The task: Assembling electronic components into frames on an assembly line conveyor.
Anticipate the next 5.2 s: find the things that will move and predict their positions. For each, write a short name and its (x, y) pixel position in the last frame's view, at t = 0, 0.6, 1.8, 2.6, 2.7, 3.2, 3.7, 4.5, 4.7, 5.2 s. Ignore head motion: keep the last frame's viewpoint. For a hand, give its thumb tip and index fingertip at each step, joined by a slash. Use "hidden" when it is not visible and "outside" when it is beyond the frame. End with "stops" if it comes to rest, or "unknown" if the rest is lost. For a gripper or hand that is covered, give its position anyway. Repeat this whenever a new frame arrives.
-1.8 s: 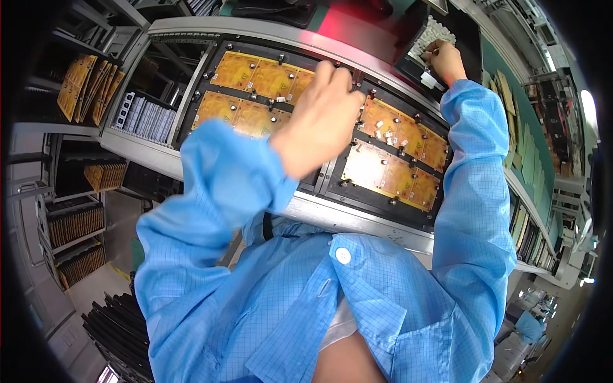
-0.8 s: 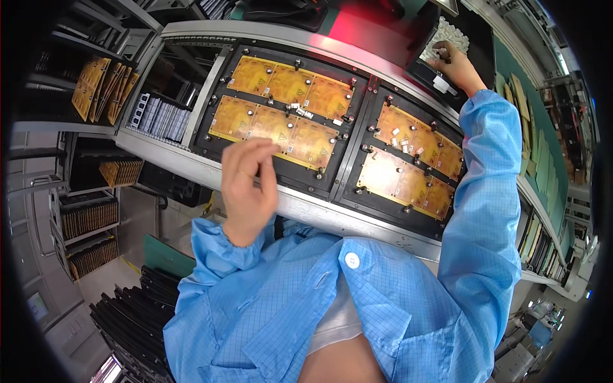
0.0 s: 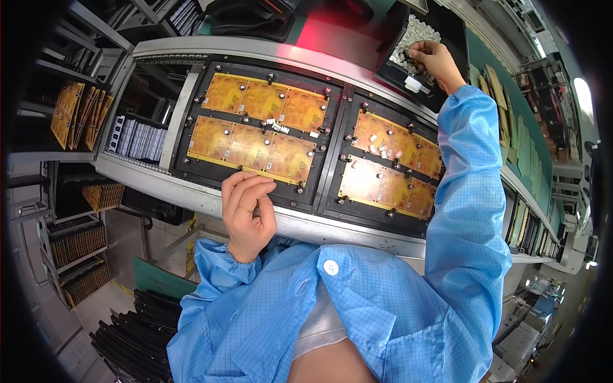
small white connector: hidden hidden hidden (427, 138) (426, 139) (429, 141) (437, 147) stops
small white connector: hidden hidden hidden (369, 151) (369, 151) (369, 151) (403, 151) (456, 152) (471, 169) (461, 177)
left hand: (261, 194)/(271, 185) (347, 226)/(342, 213) (284, 114)/(286, 106) (368, 141)/(368, 137) (367, 135)/(367, 130) (385, 117)/(387, 112) (398, 120)/(397, 113) (400, 128)/(399, 122) stops
right hand: (409, 51)/(408, 51) (309, 104)/(307, 104) (398, 147)/(393, 139) (433, 138)/(428, 133) (432, 139)/(428, 134) (430, 144)/(430, 134) (380, 166)/(375, 155) (463, 161)/(465, 150) (473, 176)/(475, 166) (462, 182)/(466, 173)

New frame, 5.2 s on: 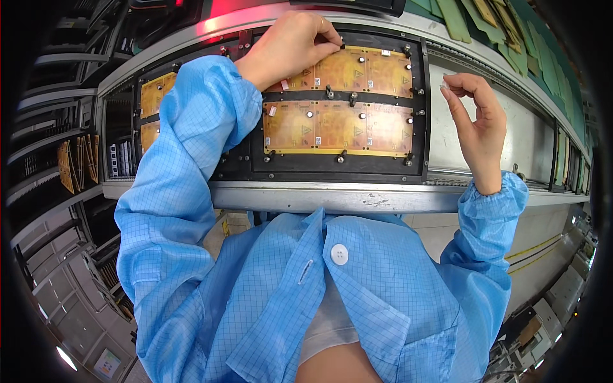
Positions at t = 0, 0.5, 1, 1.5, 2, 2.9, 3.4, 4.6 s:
small white connector: (444, 86) (409, 99) (388, 103) hidden hidden hidden hidden (407, 110)
small white connector: hidden hidden (289, 72) (265, 91) (238, 115) (266, 111) (289, 99) hidden
small white connector: (284, 85) (284, 85) (284, 85) hidden hidden (339, 101) (358, 104) (358, 104)
left hand: (335, 48)/(333, 41) (335, 45)/(333, 42) (272, 59)/(272, 52) (287, 67)/(278, 58) (241, 122)/(245, 109) (260, 119)/(265, 104) (286, 101)/(287, 91) (200, 115)/(202, 96)
right hand: (447, 93)/(448, 79) (420, 102)/(416, 91) (400, 107)/(394, 98) (386, 93)/(378, 80) (288, 77)/(285, 68) (351, 98)/(350, 81) (353, 98)/(348, 69) (296, 112)/(288, 98)

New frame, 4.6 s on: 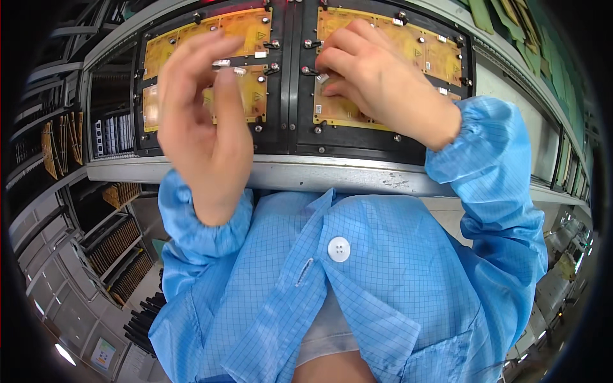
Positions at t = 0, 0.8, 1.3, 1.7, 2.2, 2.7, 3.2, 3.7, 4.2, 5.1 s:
pale green strip: hidden hidden hidden outside outside outside outside (372, 52) (373, 58) (373, 58)
small white connector: (322, 79) (356, 16) (357, 15) (358, 14) (358, 14) (358, 14) (358, 14) hidden hidden hidden
left hand: (232, 71)/(240, 44) (260, 157)/(271, 142) (255, 159)/(268, 148) (249, 161)/(260, 155) (238, 158)/(250, 150) (238, 158)/(250, 148) (240, 155)/(250, 149) (241, 162)/(248, 155) (224, 162)/(232, 157) (206, 152)/(222, 144)
right hand: (336, 82)/(331, 65) (367, 16)/(360, 7) (368, 28)/(360, 19) (478, 7)/(493, 3) (532, 19)/(530, 20) (514, 15)/(525, 8) (476, 10)/(487, 14) (364, 97)/(381, 69) (471, 35)/(476, 39) (553, 46)/(539, 34)

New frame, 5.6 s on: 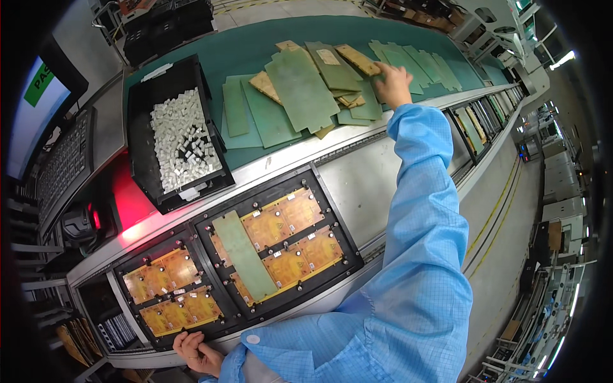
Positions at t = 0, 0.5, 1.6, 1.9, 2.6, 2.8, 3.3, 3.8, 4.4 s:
black carrier frame with yellow circuit boards: (279, 248) (279, 248) (279, 248) (279, 248) (279, 248) (296, 226) (367, 181) (265, 254) (265, 254)
black carrier frame with yellow circuit boards: (170, 296) (170, 296) (170, 296) (170, 296) (170, 296) (170, 296) (179, 285) (170, 291) (170, 291)
green strip: (383, 59) (377, 68) (308, 213) (287, 227) (284, 246) stops
left hand: (195, 341)/(200, 338) (196, 342)/(199, 340) (201, 346)/(202, 339) (205, 347)/(206, 342) (204, 346)/(203, 343) (199, 345)/(198, 340) (158, 330)/(153, 324) (164, 293)/(169, 284) (154, 263)/(154, 256)
right hand: (371, 80)/(374, 66) (376, 75)/(388, 63) (331, 229)/(345, 211) (306, 237)/(324, 213) (363, 215)/(368, 192) (368, 207)/(369, 196) (409, 181)/(408, 173) (193, 285)/(184, 278) (184, 246)/(183, 243)

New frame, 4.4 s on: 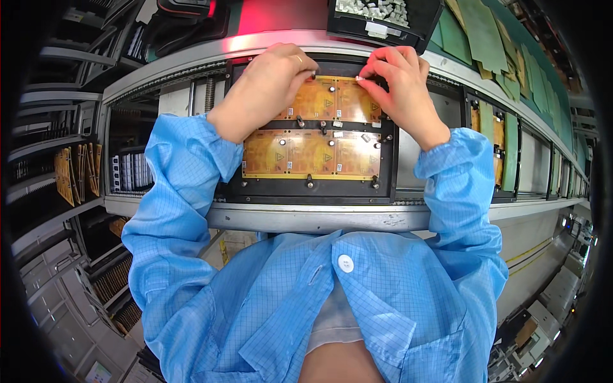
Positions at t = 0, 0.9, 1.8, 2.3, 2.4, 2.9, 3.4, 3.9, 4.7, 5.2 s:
small white connector: hidden (310, 77) (310, 79) (310, 81) (311, 81) (319, 84) (328, 87) stops
small white connector: (376, 124) (376, 124) (377, 120) (395, 120) (394, 122) (396, 123) (399, 124) (401, 125) (379, 128) (365, 131)
small white connector: (337, 124) (337, 124) (337, 124) (337, 124) (337, 124) (338, 112) (303, 123) (315, 129) hidden hidden
left hand: (308, 76)/(311, 67) (301, 77)/(302, 70) (307, 81)/(306, 75) (305, 84)/(309, 76) (329, 110)/(333, 99) (329, 109)/(334, 105) (298, 130)/(308, 117) (304, 134)/(312, 126) (306, 135)/(315, 128) (340, 140)/(342, 127)
right hand: (365, 81)/(370, 75) (366, 82)/(366, 76) (384, 125)/(383, 116) (401, 128)/(395, 116) (400, 128)/(395, 115) (389, 126)/(377, 114) (386, 128)/(376, 117) (398, 125)/(388, 115) (382, 133)/(371, 124) (372, 129)/(372, 120)

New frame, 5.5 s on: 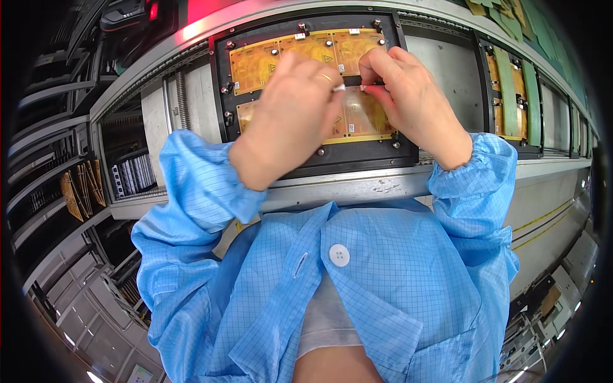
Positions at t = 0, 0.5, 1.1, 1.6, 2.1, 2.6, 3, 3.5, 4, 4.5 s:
small white connector: (339, 88) (238, 72) (260, 47) (267, 45) (275, 43) (270, 44) (265, 46) stops
small white connector: hidden (391, 86) (396, 80) (360, 88) (319, 99) (275, 113) (247, 110) (246, 109) (239, 112) (246, 109)
left hand: (338, 95)/(336, 86) (234, 75)/(234, 72) (251, 54)/(253, 46) (264, 47)/(268, 39) (269, 46)/(276, 39) (261, 57)/(271, 41) (242, 42)/(256, 26) (199, 65)/(208, 51) (235, 97)/(238, 80) (256, 119)/(261, 110)
right hand: (377, 87)/(371, 73) (404, 90)/(400, 80) (410, 86)/(407, 75) unknown

